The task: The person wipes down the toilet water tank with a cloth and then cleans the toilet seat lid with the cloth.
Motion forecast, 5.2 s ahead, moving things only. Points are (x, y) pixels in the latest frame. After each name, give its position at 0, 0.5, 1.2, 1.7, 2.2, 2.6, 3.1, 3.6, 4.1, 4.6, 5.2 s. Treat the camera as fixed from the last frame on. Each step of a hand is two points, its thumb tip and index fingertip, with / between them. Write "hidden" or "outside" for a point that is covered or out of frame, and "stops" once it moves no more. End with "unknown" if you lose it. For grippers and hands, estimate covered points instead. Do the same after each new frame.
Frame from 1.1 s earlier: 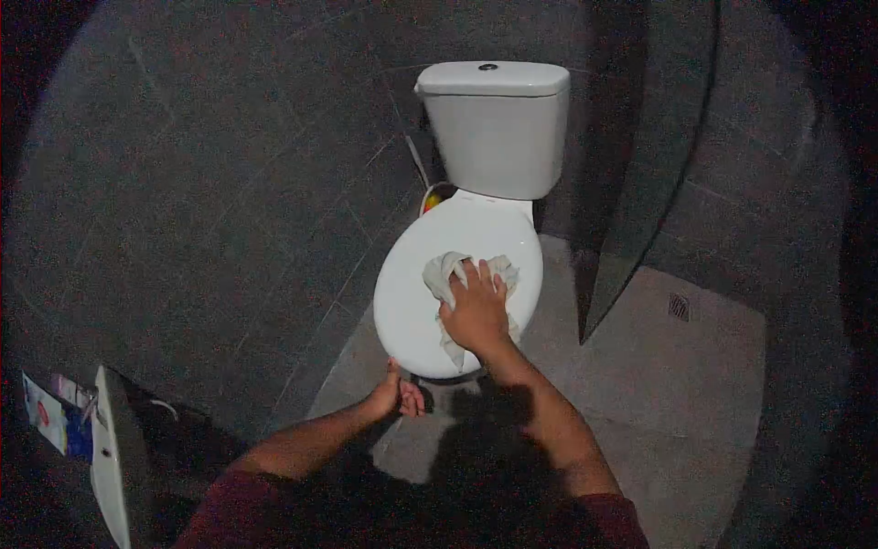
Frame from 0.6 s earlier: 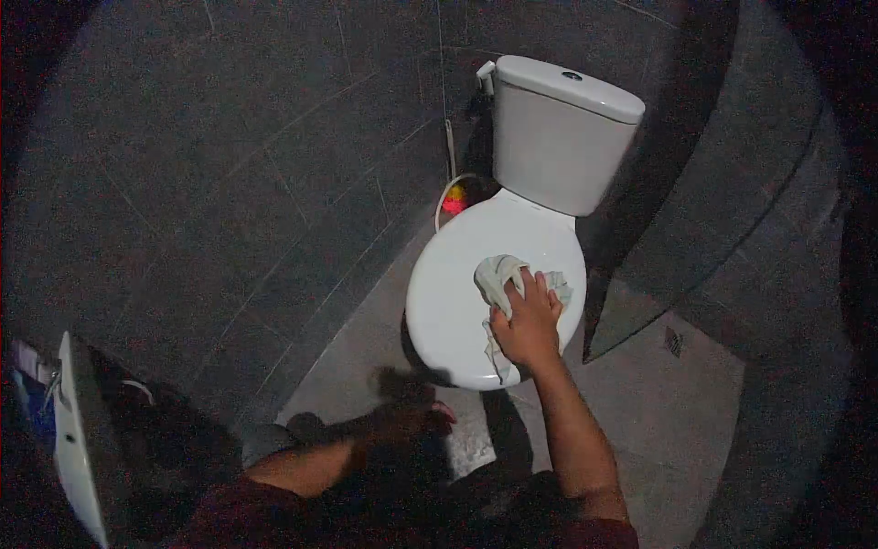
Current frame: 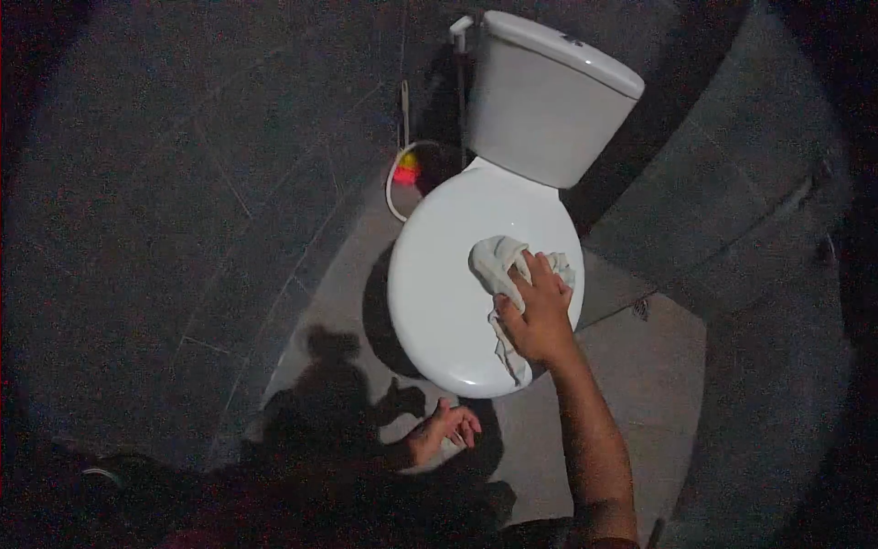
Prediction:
white cleaning cloth: (513, 274) (448, 214) (422, 226) (411, 245) (409, 295) (411, 269) (415, 273) (424, 316) (418, 319) (421, 325) (457, 358)
left hand: (438, 400)/(477, 432) (451, 393)/(470, 418) (449, 403)/(460, 418) (455, 391)/(464, 421) (466, 404)/(467, 426) (448, 394)/(453, 412) (455, 382)/(461, 399) (443, 386)/(454, 395) (414, 362)/(429, 365) (385, 297)/(393, 294) (400, 299)/(390, 293)
right hand: (500, 307)/(507, 272) (426, 231)/(434, 202) (388, 243)/(401, 222) (395, 273)/(395, 248) (407, 351)/(395, 319) (391, 303)/(393, 268) (381, 312)/(383, 285) (408, 366)/(399, 335) (405, 366)/(391, 329) (414, 384)/(406, 336) (447, 401)/(452, 367)

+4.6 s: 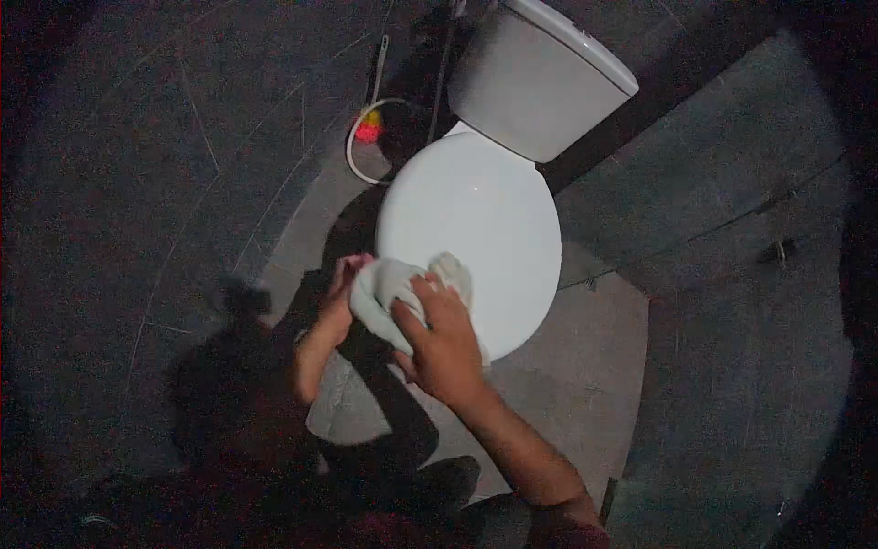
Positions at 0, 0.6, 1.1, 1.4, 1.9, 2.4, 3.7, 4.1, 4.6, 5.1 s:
white cleaning cloth: (409, 294) (440, 326) (411, 293) (475, 337) (432, 313) (416, 348) (522, 302) (526, 277) (526, 284) (531, 229)
left hand: (362, 261)/(365, 257) (382, 265)/(365, 256) (364, 270)/(369, 255) (385, 261)/(362, 254) (359, 256)/(361, 251) (295, 250)/(350, 252) (332, 271)/(355, 255) (319, 275)/(338, 265) (324, 259)/(343, 256) (314, 285)/(333, 283)
right hand: (400, 354)/(397, 305) (430, 370)/(437, 336) (387, 347)/(399, 301) (449, 370)/(466, 340) (400, 359)/(415, 326) (404, 362)/(424, 343) (503, 315)/(539, 291) (547, 245)/(566, 242) (537, 262)/(558, 257) (542, 207)/(554, 207)

